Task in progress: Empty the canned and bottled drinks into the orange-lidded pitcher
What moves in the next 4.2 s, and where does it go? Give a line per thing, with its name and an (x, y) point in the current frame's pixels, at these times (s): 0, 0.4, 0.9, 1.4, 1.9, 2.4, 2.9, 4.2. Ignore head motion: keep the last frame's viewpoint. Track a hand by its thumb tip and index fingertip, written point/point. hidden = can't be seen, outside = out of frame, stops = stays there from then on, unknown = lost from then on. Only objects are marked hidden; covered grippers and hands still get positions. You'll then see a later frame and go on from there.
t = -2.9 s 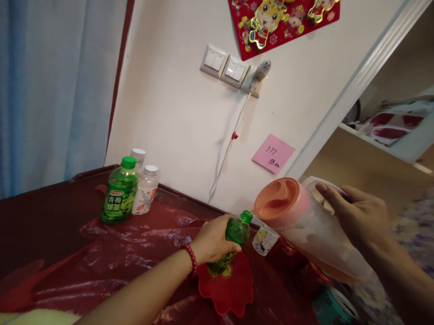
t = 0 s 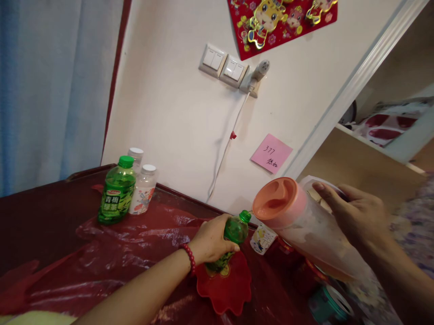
right hand: (319, 184)/(335, 210) (319, 185)/(332, 209) (314, 184)/(332, 206) (314, 184)/(333, 205) (313, 185)/(330, 205) (313, 184)/(332, 207) (312, 184)/(324, 204) (312, 184)/(326, 206)

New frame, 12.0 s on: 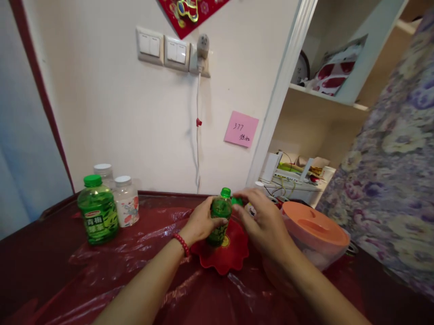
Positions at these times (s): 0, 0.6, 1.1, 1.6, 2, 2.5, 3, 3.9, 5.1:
green bottle cap: (236, 201) (224, 194) stops
right hand: (236, 207)/(231, 201) (224, 191)/(219, 189) (225, 190)/(221, 189) (224, 190)/(223, 189) (225, 192)/(223, 190) (224, 191)/(225, 190) (226, 190)/(226, 189) (225, 191)/(226, 193) (225, 190)/(225, 189)

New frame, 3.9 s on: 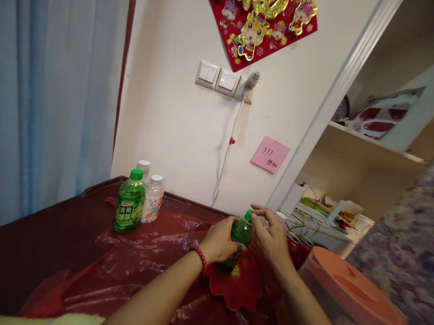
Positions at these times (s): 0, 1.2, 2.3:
right hand: (252, 213)/(251, 215) (252, 211)/(250, 211) (253, 211)/(251, 204)

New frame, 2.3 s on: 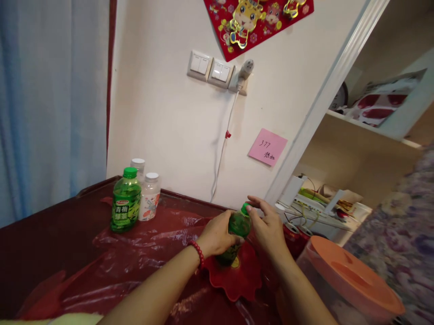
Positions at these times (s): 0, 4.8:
green plastic tea bottle: (235, 236) (318, 250)
green plastic tea bottle: (126, 201) (223, 293)
green bottle cap: (246, 209) (325, 225)
left hand: (242, 241)/(239, 217) (222, 319)/(253, 282)

